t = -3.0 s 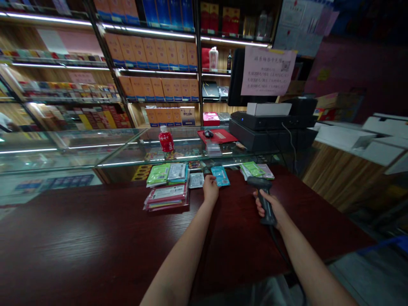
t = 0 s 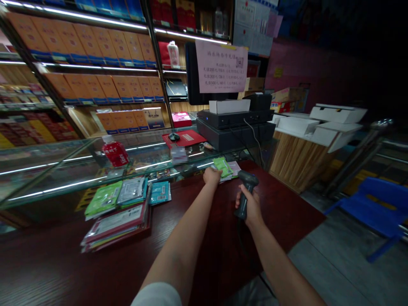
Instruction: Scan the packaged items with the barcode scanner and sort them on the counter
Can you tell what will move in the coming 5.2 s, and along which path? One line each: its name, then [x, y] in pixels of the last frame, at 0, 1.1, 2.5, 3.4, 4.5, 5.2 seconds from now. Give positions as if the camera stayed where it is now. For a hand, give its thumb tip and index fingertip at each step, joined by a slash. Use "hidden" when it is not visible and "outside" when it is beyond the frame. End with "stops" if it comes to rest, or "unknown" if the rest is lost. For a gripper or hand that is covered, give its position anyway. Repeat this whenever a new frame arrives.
black handheld barcode scanner: [245, 193] [229, 209] [234, 204] [245, 197] [239, 198] [231, 211]
green packet: [221, 166] [189, 187] [173, 193] stops
silver-white packet: hidden [220, 174] [220, 174] [220, 174] [199, 184] [200, 188]
left hand: [222, 171]/[218, 174] [188, 193]/[186, 194] [188, 197]/[188, 195] [216, 183]/[217, 181] [190, 187]/[188, 189] [189, 189]/[188, 189]
right hand: [241, 185]/[242, 188] [223, 204]/[221, 207] [229, 197]/[227, 199] [242, 187]/[241, 190] [235, 191]/[232, 193] [225, 208]/[224, 210]

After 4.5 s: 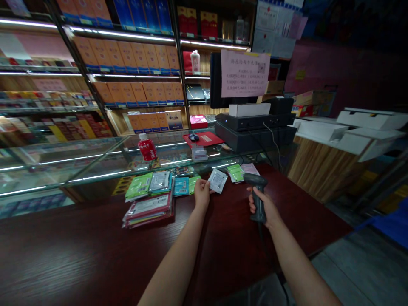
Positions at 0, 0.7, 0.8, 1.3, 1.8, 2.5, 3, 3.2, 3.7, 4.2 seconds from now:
black handheld barcode scanner: [258, 196] [249, 206] [249, 205] [255, 197] [254, 197] [254, 197] [260, 186] stops
silver-white packet: [217, 180] [217, 185] [217, 184] [216, 182] [191, 184] [192, 184] stops
left hand: [209, 182]/[207, 183] [208, 184]/[207, 183] [208, 184]/[207, 184] [210, 183]/[207, 181] [190, 188]/[189, 183] [198, 193]/[202, 188] [197, 193]/[202, 187] [206, 191]/[211, 185] [235, 175]/[232, 177] [228, 173]/[226, 174]
right hand: [253, 188]/[250, 190] [243, 202]/[242, 205] [243, 203]/[242, 206] [251, 189]/[248, 192] [250, 190]/[248, 193] [250, 190]/[249, 193] [255, 181]/[253, 180] stops

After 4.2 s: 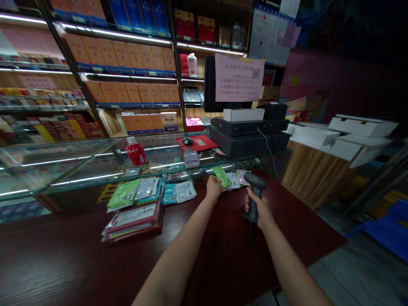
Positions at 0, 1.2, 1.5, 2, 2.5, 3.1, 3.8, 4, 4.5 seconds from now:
black handheld barcode scanner: [254, 195] [246, 206] [249, 203] [248, 204] [248, 204] [249, 205] [257, 199] stops
green packet: [221, 177] [209, 182] [207, 185] [179, 190] [178, 191] [172, 193] stops
silver-white packet: [233, 180] [233, 180] [233, 180] [233, 180] [233, 180] [233, 180] [233, 180] [233, 180] [219, 182]
left hand: [221, 181]/[219, 181] [205, 189]/[206, 185] [205, 190]/[202, 186] [174, 199]/[179, 194] [195, 201]/[193, 194] [188, 200]/[180, 193] [226, 186]/[224, 186] [229, 185]/[223, 186] [215, 185]/[213, 184]
right hand: [248, 190]/[249, 189] [238, 202]/[239, 201] [241, 198]/[241, 199] [241, 199]/[240, 199] [241, 199]/[241, 200] [242, 200]/[241, 200] [250, 192]/[251, 194] stops

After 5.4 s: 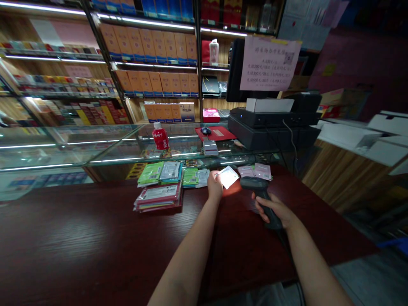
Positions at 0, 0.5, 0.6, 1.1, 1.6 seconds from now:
silver-white packet: [228, 177] [229, 177] [230, 178] [204, 173] [203, 176]
left hand: [219, 175]/[220, 174] [221, 175]/[220, 173] [222, 176]/[223, 172] [202, 179]/[202, 173] [208, 186]/[208, 177]
right hand: [255, 198]/[254, 198] [259, 191]/[256, 192] stops

